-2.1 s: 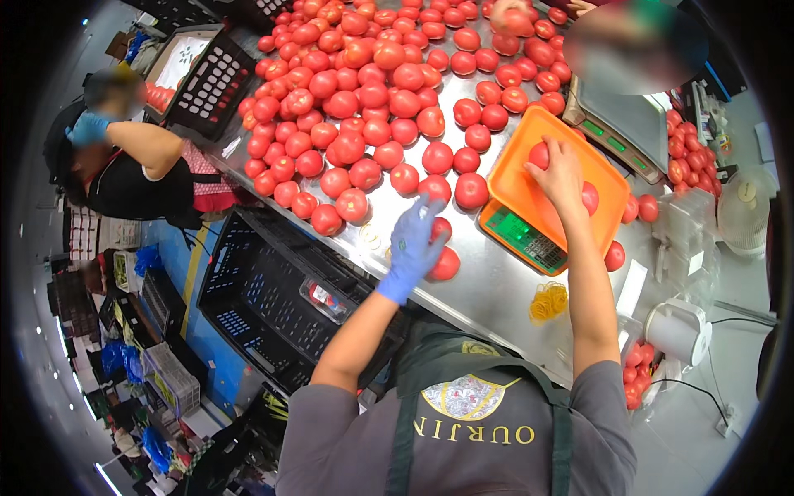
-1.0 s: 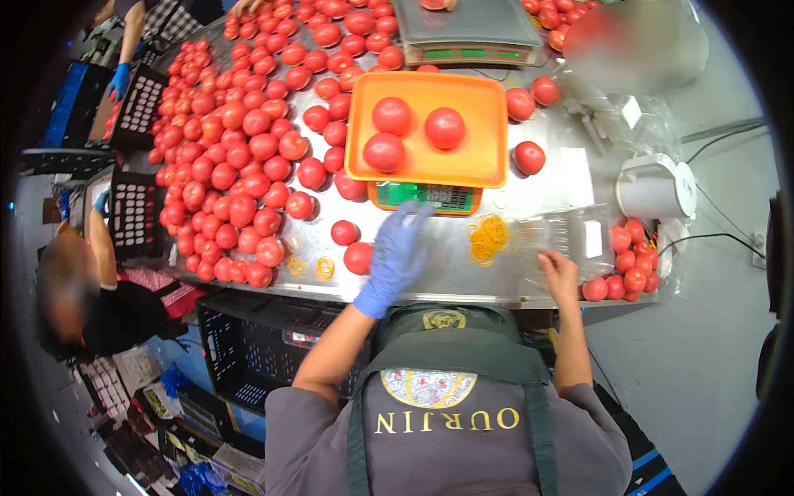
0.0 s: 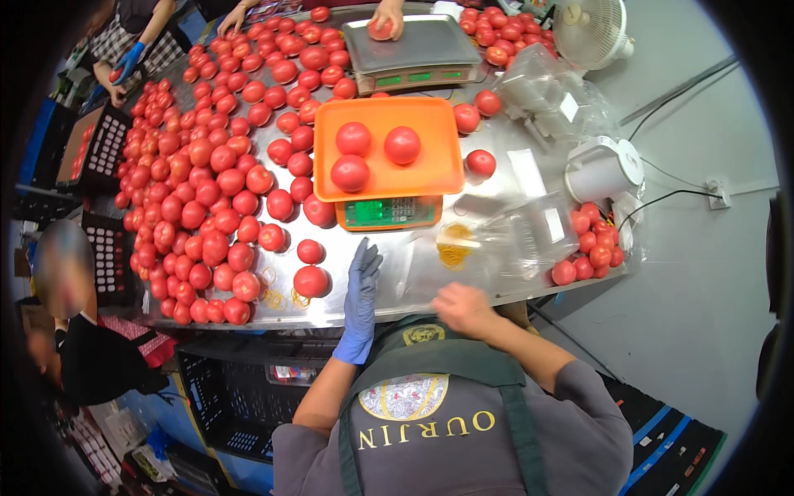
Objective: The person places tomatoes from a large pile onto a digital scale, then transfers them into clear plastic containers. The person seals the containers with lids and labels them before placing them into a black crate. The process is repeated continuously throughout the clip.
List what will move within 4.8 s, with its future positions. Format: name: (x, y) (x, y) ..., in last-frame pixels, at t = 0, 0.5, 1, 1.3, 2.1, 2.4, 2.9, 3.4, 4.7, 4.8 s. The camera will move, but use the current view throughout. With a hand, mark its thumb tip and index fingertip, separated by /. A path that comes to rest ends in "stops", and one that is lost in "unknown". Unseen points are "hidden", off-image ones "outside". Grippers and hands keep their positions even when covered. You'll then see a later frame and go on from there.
red tomato: (350, 172) (350, 172) (350, 172) (350, 172) (353, 172) (354, 174) (331, 189) (327, 275) stops
red tomato: (311, 281) (311, 281) (311, 281) (311, 281) (311, 281) (311, 281) (306, 283) (275, 292) (285, 287) (285, 287)
clear plastic clamshell container: (478, 258) (378, 276) (388, 268) (401, 273) stops
white paper pad: (526, 172) (527, 169) (389, 284) (404, 288) stops
left hand: (385, 278)/(366, 245) (347, 294)/(319, 272) (358, 277)/(338, 259) (345, 268)/(324, 254) (360, 181)/(324, 157) (295, 264)/(270, 253) (333, 284)/(298, 265) (282, 282)/(258, 272) (348, 261)/(327, 241) (368, 284)/(347, 263)
right hand: (446, 313)/(440, 307) (528, 186)/(535, 182) (421, 289)/(412, 282) (404, 192)/(403, 161) (413, 164)/(412, 133) (374, 152)/(339, 139) (347, 203)/(316, 175) (342, 286)/(317, 264) (444, 261)/(445, 253) (439, 255)/(437, 253)

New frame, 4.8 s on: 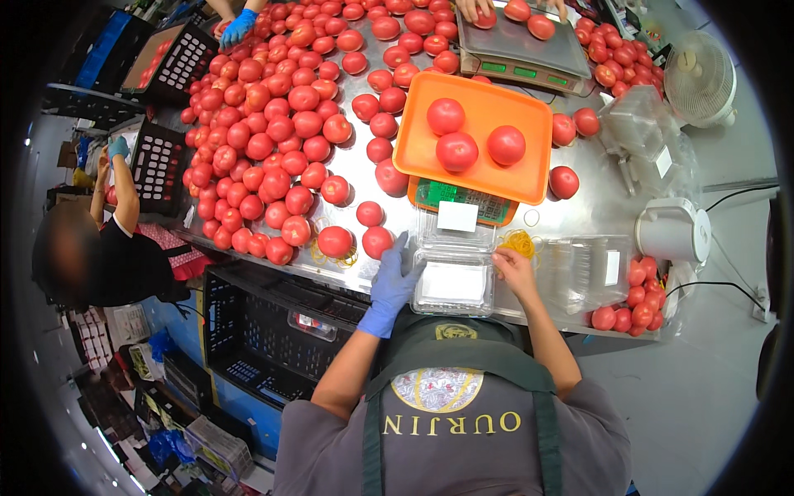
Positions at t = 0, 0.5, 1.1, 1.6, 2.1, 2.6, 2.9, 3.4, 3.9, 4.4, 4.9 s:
red tomato: (445, 117) (445, 117) (445, 117) (445, 117) (445, 117) (445, 117) (445, 117) (445, 117) (445, 117) (459, 124) (447, 289)
red tomato: (506, 145) (506, 145) (506, 145) (506, 145) (506, 145) (506, 145) (506, 145) (506, 145) (508, 148) (521, 231) (472, 287)
red tomato: (457, 151) (457, 151) (457, 151) (448, 146) (354, 163) stops
left hand: (418, 264)/(403, 236) (411, 279)/(405, 256) (422, 270)/(413, 241) (364, 241)/(358, 224) (334, 170)/(334, 159) (437, 158)/(420, 126) (428, 240)/(415, 216) (421, 261)/(413, 240) (436, 152)/(422, 113) (441, 89)/(485, 107) (458, 303)/(464, 271)
right hand: (495, 256)/(494, 254) (491, 250)/(487, 240) (489, 168)/(481, 154) (433, 165)/(447, 124) (361, 189)/(352, 173) (450, 276)/(446, 264) (511, 254)/(517, 245) (501, 205)/(511, 184) (531, 131)/(497, 133) (540, 210)/(507, 215) (462, 299)/(478, 274)

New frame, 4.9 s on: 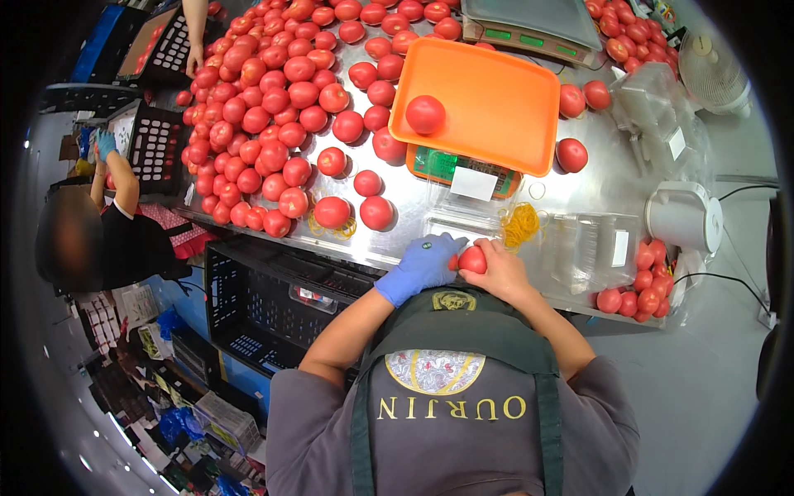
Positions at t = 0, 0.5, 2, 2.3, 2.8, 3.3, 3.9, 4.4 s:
clear plastic clamshell container: (462, 231) (463, 239) (446, 238) (417, 260) (423, 240) (428, 245) (393, 264) (371, 283)
yellow rubber band: hidden hidden hidden hidden (514, 199) (487, 199) (447, 200) (391, 249)
left hand: (458, 276)/(464, 243) (462, 277)/(473, 242) (423, 270)/(405, 255) (411, 253)/(413, 216) (397, 247)/(411, 233) (398, 248)/(419, 226) (371, 260)/(392, 227) (358, 273)/(370, 248)
right hand: (462, 273)/(479, 247) (418, 131)/(419, 97) (478, 228)/(494, 221) (455, 240)/(467, 229) (517, 197)/(520, 196) (440, 234)/(437, 212) (471, 165)/(457, 163) (416, 235)/(397, 222)

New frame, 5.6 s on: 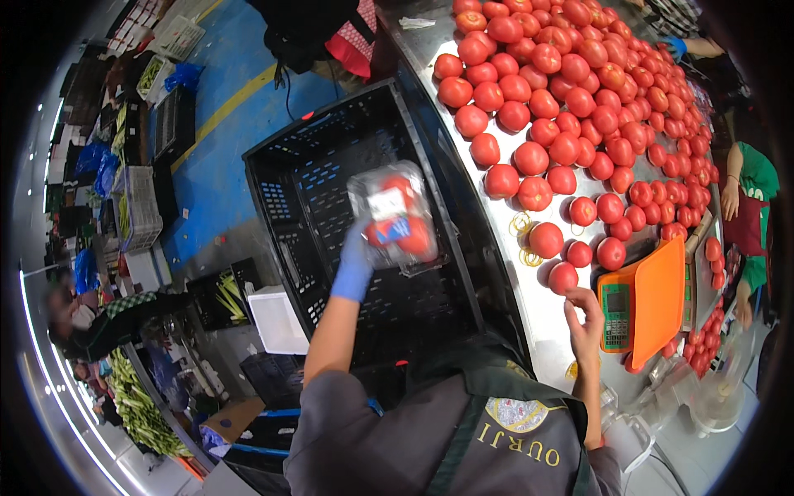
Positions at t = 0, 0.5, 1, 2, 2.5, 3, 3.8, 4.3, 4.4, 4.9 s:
clear plastic clamshell container: (392, 217) (375, 156) hidden hidden hidden hidden (377, 163) stops
clear plastic clamshell container: (587, 410) (587, 410) (587, 410) (587, 410) (587, 410) (587, 410) (587, 410) (579, 409) (585, 411) (585, 340)
stack of white paper pads: hidden hidden hidden (562, 455) (559, 473) (628, 442) (633, 381) stops
left hand: (366, 212)/(376, 206) (353, 147)/(351, 160) (452, 216)/(441, 189) (589, 266)/(607, 229) (583, 295)/(613, 270) (574, 333)/(608, 313) (563, 337)/(579, 320) (575, 276)/(592, 262) (570, 221)/(588, 193) (569, 193)/(580, 156)
right hand: (564, 305)/(567, 298) (545, 345)/(547, 339) (568, 464)/(565, 458) (554, 461)/(550, 460) (554, 482)/(554, 485) (628, 452)/(633, 448) (605, 391)/(605, 396) (580, 404)/(579, 403) (581, 406)/(585, 406) (543, 382)/(547, 375)

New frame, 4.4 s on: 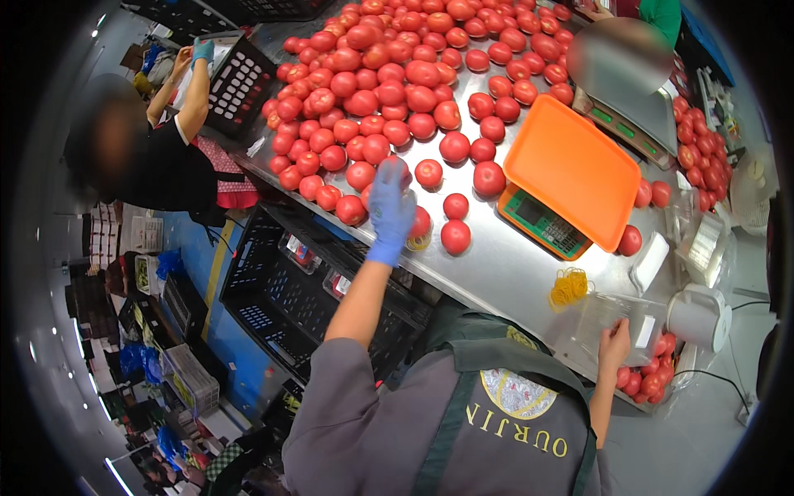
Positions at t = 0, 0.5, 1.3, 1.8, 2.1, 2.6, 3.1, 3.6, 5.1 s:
red tomato: (454, 148) (454, 148) (454, 148) (454, 149) (486, 120) (565, 146) stops
red tomato: (395, 172) (395, 160) (594, 162) (591, 177) stops
red tomato: hidden hidden hidden (377, 150) (396, 146) (440, 143) (411, 149) (385, 165) (388, 169)
clear plastic clamshell container: (617, 329) (540, 269) (528, 286) stops
white paper pad: hidden hidden hidden hidden hidden hidden hidden (585, 309) (524, 302)
left hand: (418, 192)/(406, 162) (406, 172)/(390, 140) (410, 162)/(392, 129) (387, 159)/(379, 128) (415, 159)/(393, 119) (457, 156)/(435, 120) (430, 155)/(405, 127) (399, 164)/(381, 141) (491, 180)/(488, 148)
right hand: (609, 327)/(614, 324) (526, 334)/(521, 326) (579, 164)/(603, 153) (458, 163)/(455, 135) (476, 142)/(489, 110) (646, 216)/(653, 209) (640, 259)/(641, 259) (607, 292)/(613, 287) (594, 234)/(598, 219)

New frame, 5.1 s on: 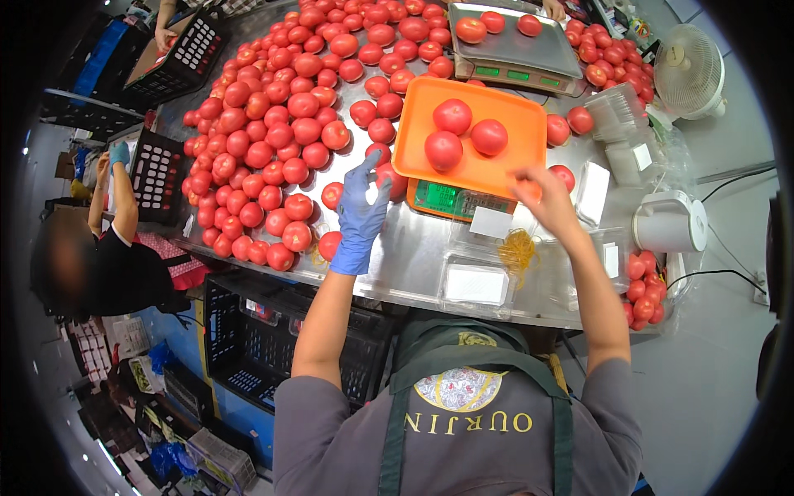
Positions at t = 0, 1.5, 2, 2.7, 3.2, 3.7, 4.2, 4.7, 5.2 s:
red tomato: (443, 150) (463, 288) (461, 290) (459, 293) hidden hidden hidden hidden hidden
red tomato: (452, 118) (452, 118) (491, 135) (479, 272) hidden hidden hidden hidden hidden
red tomato: (489, 136) (506, 293) (491, 300) (491, 300) hidden hidden hidden hidden hidden
clear plastic clamshell container: (479, 267) (479, 267) (477, 266) (477, 265) (479, 286) (446, 282) (400, 293) (466, 274) (454, 265)
left hand: (389, 181)/(375, 152) (472, 298)/(476, 270) (467, 302)/(489, 276) (444, 314)/(454, 295) (453, 302)/(440, 274) (426, 283)/(404, 234) (377, 260)/(396, 254) (431, 251)/(451, 243) (399, 254)/(420, 237)
right hand: (511, 192)/(510, 175) (501, 288)/(504, 276) (480, 146)/(494, 116) (486, 275)/(504, 255) (509, 303)/(518, 292) (474, 299)/(495, 288) (506, 235)/(514, 233) (475, 251)/(477, 237) (479, 217)/(468, 217)

